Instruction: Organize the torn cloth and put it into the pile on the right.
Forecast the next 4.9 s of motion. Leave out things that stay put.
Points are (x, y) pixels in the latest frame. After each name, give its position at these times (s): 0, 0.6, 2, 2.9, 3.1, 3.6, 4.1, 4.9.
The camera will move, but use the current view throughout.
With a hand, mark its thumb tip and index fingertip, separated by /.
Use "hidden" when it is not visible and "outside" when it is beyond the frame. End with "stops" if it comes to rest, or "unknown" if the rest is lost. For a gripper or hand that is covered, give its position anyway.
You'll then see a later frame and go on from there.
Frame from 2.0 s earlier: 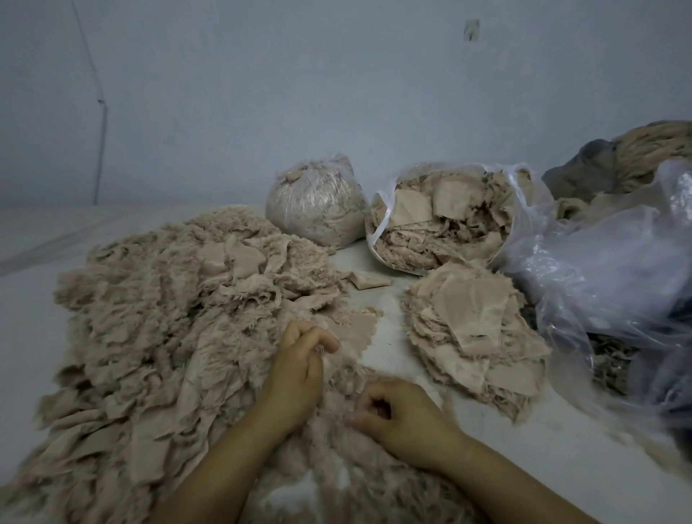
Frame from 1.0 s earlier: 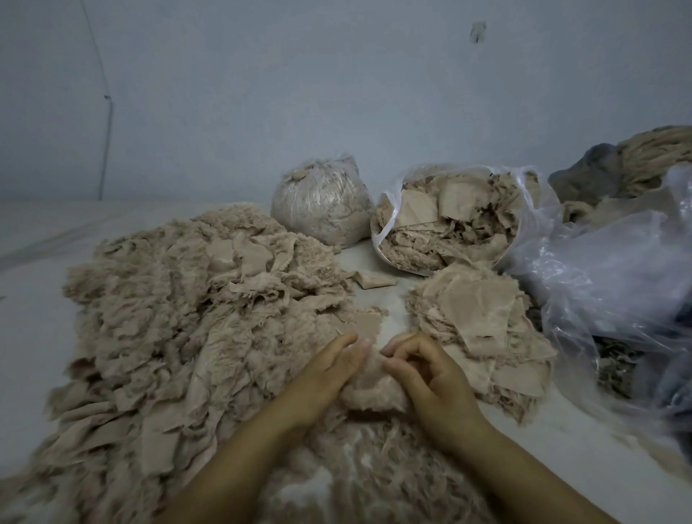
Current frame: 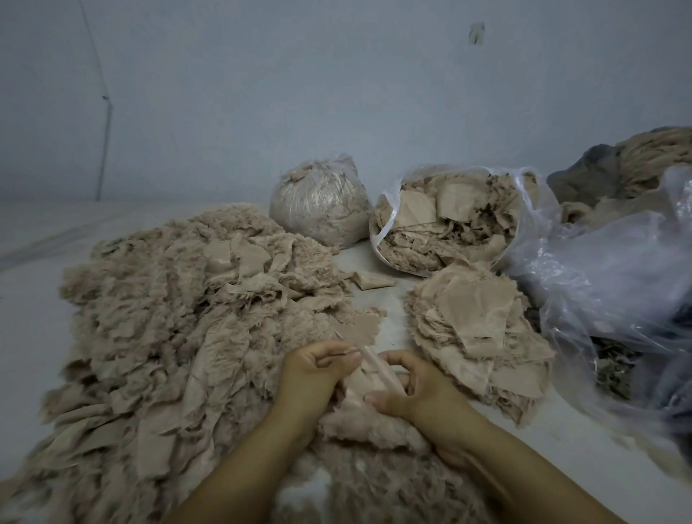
beige torn cloth piece: (371, 405) (379, 411) (357, 408) (376, 384) (371, 374) (378, 386) (386, 393) (390, 377)
left hand: (358, 356)/(360, 347) (369, 372)/(381, 373) (358, 341)/(366, 357) (373, 348)/(370, 341) (335, 330)/(347, 345) (336, 334)/(353, 346) (351, 338)/(363, 351) (358, 339)/(374, 347)
right hand: (361, 400)/(367, 363) (360, 403)/(366, 334) (364, 369)/(381, 389) (393, 342)/(391, 358) (400, 341)/(394, 348) (396, 336)/(395, 352) (384, 347)/(386, 360) (411, 332)/(401, 343)

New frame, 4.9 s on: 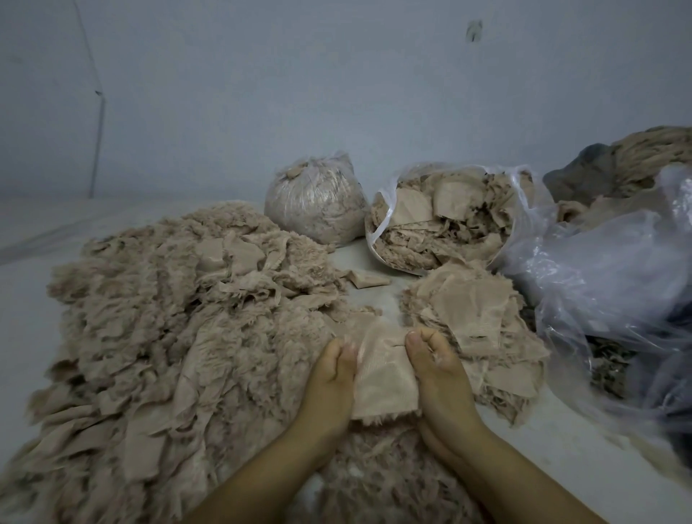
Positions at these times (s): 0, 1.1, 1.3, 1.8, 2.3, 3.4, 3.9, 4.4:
beige torn cloth piece: (384, 376) (472, 293) (463, 296) (486, 303) stops
beige torn cloth piece: hidden hidden hidden (321, 347) (350, 360) (372, 373) (378, 368) (383, 368)
left hand: (352, 337)/(368, 346) (347, 343)/(343, 382) (350, 372)/(352, 343) (298, 323)/(299, 314) (325, 334)/(323, 323) (344, 356)/(348, 364) (378, 367)/(371, 348) (360, 355)/(363, 352)
right hand: (406, 330)/(396, 341) (489, 272)/(499, 254) (474, 299)/(467, 289) (342, 382)/(336, 345) (370, 350)/(372, 364) (359, 354)/(366, 352) (383, 342)/(375, 338) (390, 336)/(378, 327)

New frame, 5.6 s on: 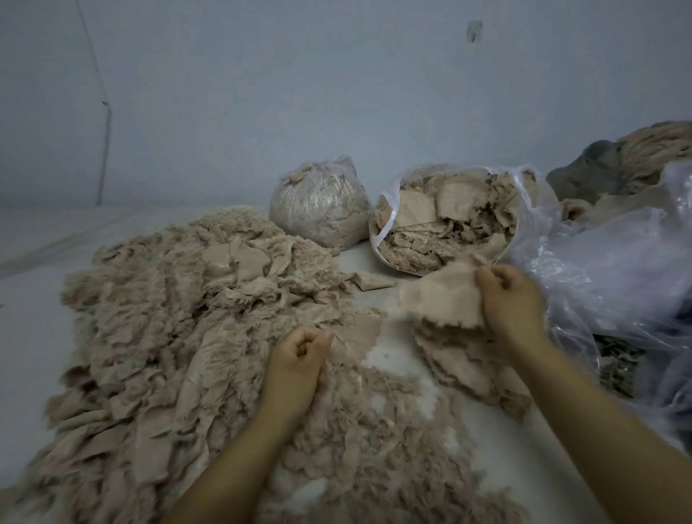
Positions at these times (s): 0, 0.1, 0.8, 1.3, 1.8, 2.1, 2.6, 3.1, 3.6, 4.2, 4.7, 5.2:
beige torn cloth piece: (446, 296) (458, 281) (464, 287) stops
clump of frayed beige cloth scraps: hidden hidden (340, 374) (356, 383) (360, 384) (368, 377) (381, 366) (369, 369) hidden hidden hidden hidden
beige torn cloth piece: hidden hidden hidden hidden hidden hidden hidden hidden (383, 385) (395, 372) (392, 378) (373, 374)
left hand: (326, 331)/(330, 351) (330, 333)/(335, 341) (328, 352)/(331, 328) (330, 351)/(348, 335) (327, 340)/(335, 336) (315, 334)/(322, 334) (351, 342)/(340, 303) (308, 354)/(325, 327) (375, 360)/(368, 334) (323, 340)/(338, 343) (374, 365)/(386, 369) (352, 344)/(357, 350)
right hand: (477, 269)/(473, 270) (474, 276)/(483, 260) (372, 347)/(378, 351) (361, 361)/(356, 383) (376, 347)/(368, 360) (391, 335)/(371, 329) (408, 311)/(389, 348) (421, 315)/(417, 343) (372, 350)/(356, 359) (389, 328)/(381, 326) (403, 321)/(394, 326) (375, 373)/(359, 372)

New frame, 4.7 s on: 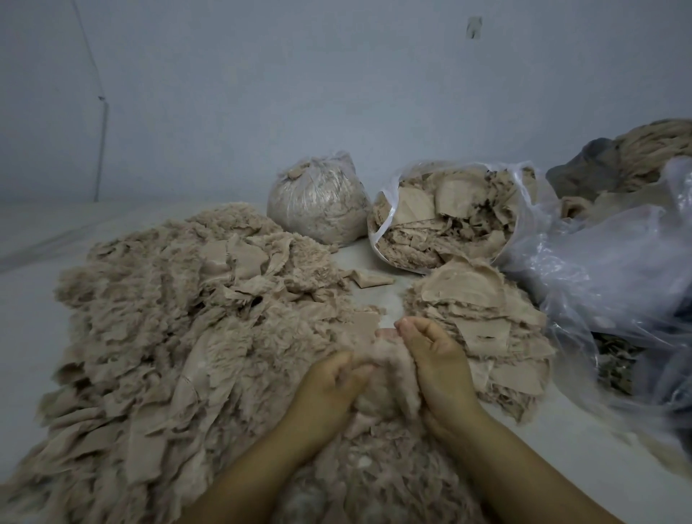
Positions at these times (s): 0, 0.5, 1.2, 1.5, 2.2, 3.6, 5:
beige torn cloth piece: (389, 376) (369, 373) (358, 370) (370, 369) (401, 370) (365, 358) (426, 304)
beige torn cloth piece: hidden (376, 423) (376, 423) (376, 423) (376, 423) (376, 423) (350, 380)
left hand: (371, 363)/(383, 367) (349, 342)/(354, 348) (334, 334)/(348, 344) (307, 326)/(323, 349) (323, 320)/(338, 346) (336, 333)/(341, 332) (348, 349)/(355, 369)
right hand: (401, 319)/(392, 324) (372, 371)/(356, 371) (382, 337)/(376, 353) (388, 327)/(385, 344) (396, 322)/(397, 332) (381, 338)/(369, 336) (377, 341)/(373, 354)

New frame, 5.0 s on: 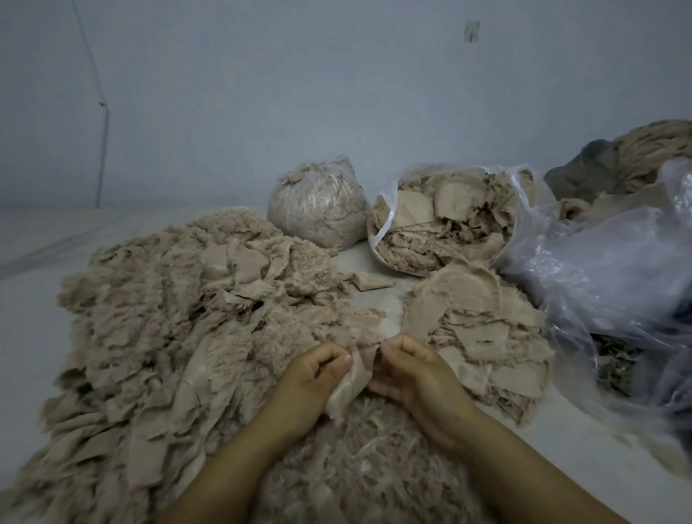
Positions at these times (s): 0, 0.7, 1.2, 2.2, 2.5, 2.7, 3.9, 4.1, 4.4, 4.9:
beige torn cloth piece: (350, 384) (366, 402) (372, 379) (360, 388) (371, 368) (375, 357) (483, 295) stops
beige torn cloth piece: hidden hidden hidden hidden hidden hidden (360, 359) (370, 365) (371, 390) (371, 386)
left hand: (348, 353)/(355, 373) (345, 353)/(348, 374) (365, 361)/(360, 372) (339, 337)/(347, 359) (347, 341)/(367, 359) (353, 344)/(368, 357) (352, 362)/(350, 327) (330, 351)/(339, 343) (346, 350)/(343, 376) (341, 350)/(342, 367)
right hand: (377, 345)/(374, 358) (349, 379)/(359, 393) (379, 340)/(388, 345) (358, 357)/(361, 369) (388, 333)/(382, 349) (397, 326)/(393, 345) (373, 341)/(371, 348) (390, 338)/(391, 359) (372, 354)/(371, 354) (393, 340)/(396, 357)

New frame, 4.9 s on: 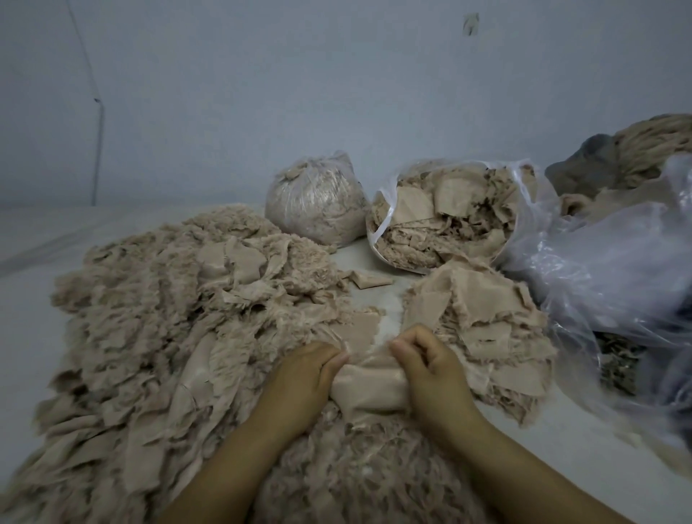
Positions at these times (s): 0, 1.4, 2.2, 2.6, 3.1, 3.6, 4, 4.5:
beige torn cloth piece: (371, 386) (335, 353) (406, 364) (389, 364) (380, 378) (408, 393) (380, 418) (387, 403)
left hand: (340, 349)/(341, 366) (314, 322)/(321, 346) (322, 323)/(323, 352) (375, 353)/(388, 354) (346, 335)/(351, 362) (355, 335)/(360, 342) (362, 350)/(367, 367) (346, 344)/(356, 372)
right hand: (392, 339)/(396, 356) (357, 396)/(379, 408) (421, 325)/(419, 331) (405, 338)/(381, 340) (391, 342)/(389, 354) (399, 351)/(388, 357) (366, 366)/(358, 375) (382, 354)/(370, 365)

